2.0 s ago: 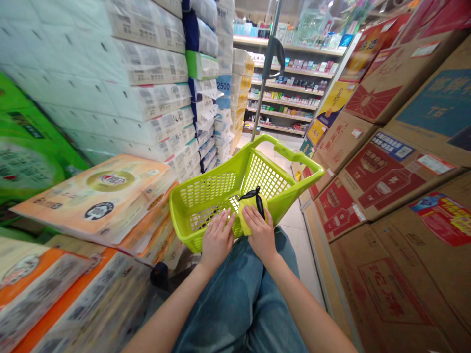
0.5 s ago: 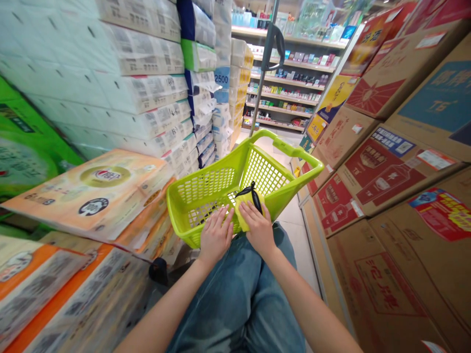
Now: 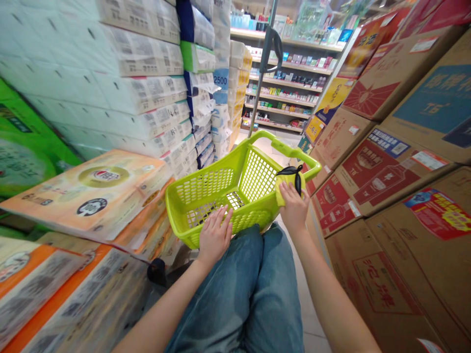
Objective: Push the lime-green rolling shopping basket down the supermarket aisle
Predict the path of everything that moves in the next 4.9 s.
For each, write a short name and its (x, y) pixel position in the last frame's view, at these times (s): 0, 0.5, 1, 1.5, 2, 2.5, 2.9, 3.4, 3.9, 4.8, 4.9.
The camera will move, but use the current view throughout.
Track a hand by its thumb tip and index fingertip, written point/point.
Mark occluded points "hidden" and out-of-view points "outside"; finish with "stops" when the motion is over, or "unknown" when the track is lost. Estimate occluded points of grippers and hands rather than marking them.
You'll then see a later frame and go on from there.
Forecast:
yellow cleaning cloth with black trim: (289, 184) (276, 191) (245, 206) (289, 184) (267, 196) (249, 204) (294, 180) (243, 206) (263, 197) (246, 206) (245, 205)
right hand: (287, 202)/(278, 185) (282, 208)/(267, 193) (247, 224)/(234, 208) (285, 201)/(277, 183) (275, 212)/(260, 196) (247, 220)/(236, 204) (295, 197)/(285, 181) (250, 222)/(237, 208) (259, 212)/(251, 196) (244, 222)/(235, 205) (250, 223)/(236, 207)

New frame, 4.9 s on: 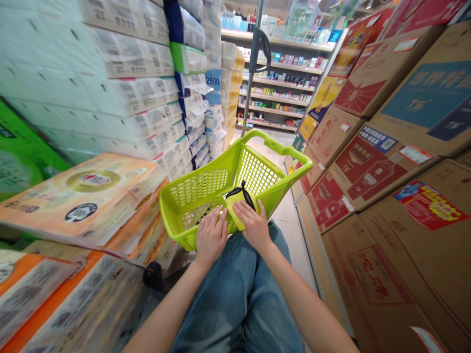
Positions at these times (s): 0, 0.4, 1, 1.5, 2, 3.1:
yellow cleaning cloth with black trim: (240, 205) (283, 182) (287, 178) (241, 204) (263, 193) (239, 205)
right hand: (245, 222)/(231, 207) (280, 200)/(273, 181) (288, 195)/(278, 178) (247, 219)/(232, 206) (260, 210)/(252, 192) (246, 220)/(232, 206)

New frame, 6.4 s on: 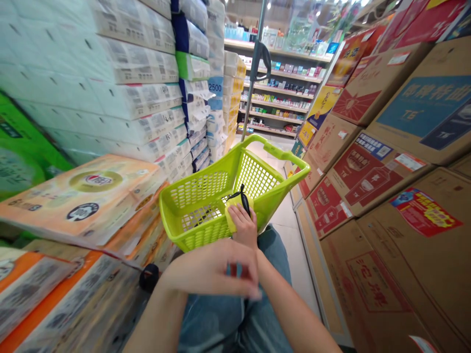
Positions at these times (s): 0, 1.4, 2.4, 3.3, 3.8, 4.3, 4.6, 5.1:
yellow cleaning cloth with black trim: (238, 209) (286, 180) (241, 205) (236, 209) (274, 187) (277, 187) stops
left hand: (248, 258)/(251, 247) (223, 233)/(224, 209) (223, 233)/(224, 209) (226, 230)/(224, 209) stops
right hand: (236, 223)/(227, 209) (290, 198)/(280, 182) (244, 224)/(231, 208) (243, 225)/(229, 212) (271, 206)/(263, 189) (284, 203)/(271, 188) (274, 209)/(264, 191) (283, 203)/(270, 188)

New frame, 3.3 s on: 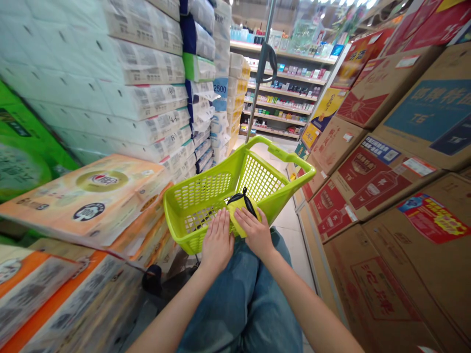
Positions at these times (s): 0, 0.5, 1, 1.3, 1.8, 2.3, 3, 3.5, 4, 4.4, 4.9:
yellow cleaning cloth with black trim: (241, 211) (279, 190) (283, 189) (281, 191) (283, 189) (241, 211) (255, 204) (291, 183) (241, 212) (288, 187) (251, 207)
right hand: (248, 227)/(234, 213) (277, 209)/(268, 191) (290, 205)/(276, 190) (279, 212)/(270, 194) (289, 205)/(275, 191) (241, 227)/(230, 211) (253, 215)/(244, 201) (294, 195)/(284, 182) (245, 224)/(232, 211) (287, 201)/(279, 184) (260, 218)/(247, 206)

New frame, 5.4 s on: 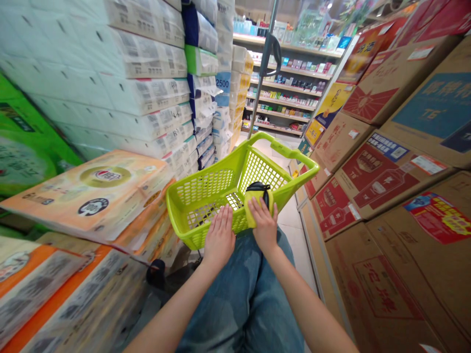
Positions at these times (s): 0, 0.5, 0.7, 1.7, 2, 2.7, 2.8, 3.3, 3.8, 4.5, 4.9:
yellow cleaning cloth with black trim: (258, 201) (299, 181) (289, 186) (245, 208) (272, 194) (292, 184) (293, 185) (283, 184) (286, 196) (316, 185) (323, 184)
left hand: (231, 230)/(231, 208) (231, 230)/(232, 208) (230, 231)/(232, 207) (229, 233)/(231, 209) (230, 231)/(232, 208) (233, 226)/(236, 205) (232, 223)/(237, 203) (223, 209)/(224, 195) (260, 212)/(268, 190) (272, 212)/(280, 192) (272, 210)/(279, 192)
right hand: (258, 219)/(247, 202) (301, 197)/(290, 180) (286, 204)/(277, 187) (247, 222)/(234, 207) (277, 204)/(265, 192) (297, 196)/(286, 184) (297, 197)/(286, 185) (282, 195)/(272, 181) (284, 208)/(274, 190) (309, 205)/(303, 184) (321, 203)/(313, 183)

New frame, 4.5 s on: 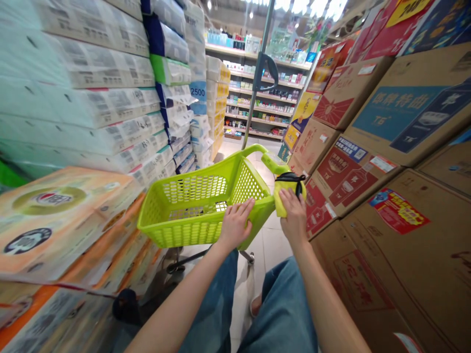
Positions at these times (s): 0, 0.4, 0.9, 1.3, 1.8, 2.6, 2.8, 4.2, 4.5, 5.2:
yellow cleaning cloth with black trim: (288, 190) (295, 189) (272, 196) (302, 185) (266, 199) (281, 195) (302, 186) (296, 189) (262, 200) (272, 196)
right hand: (285, 210)/(276, 190) (295, 207)/(286, 188) (269, 216)/(259, 194) (303, 202)/(295, 182) (275, 215)/(260, 200) (283, 208)/(272, 195) (300, 198)/(295, 184) (296, 202)/(287, 188) (263, 216)/(253, 199) (268, 215)/(258, 195)

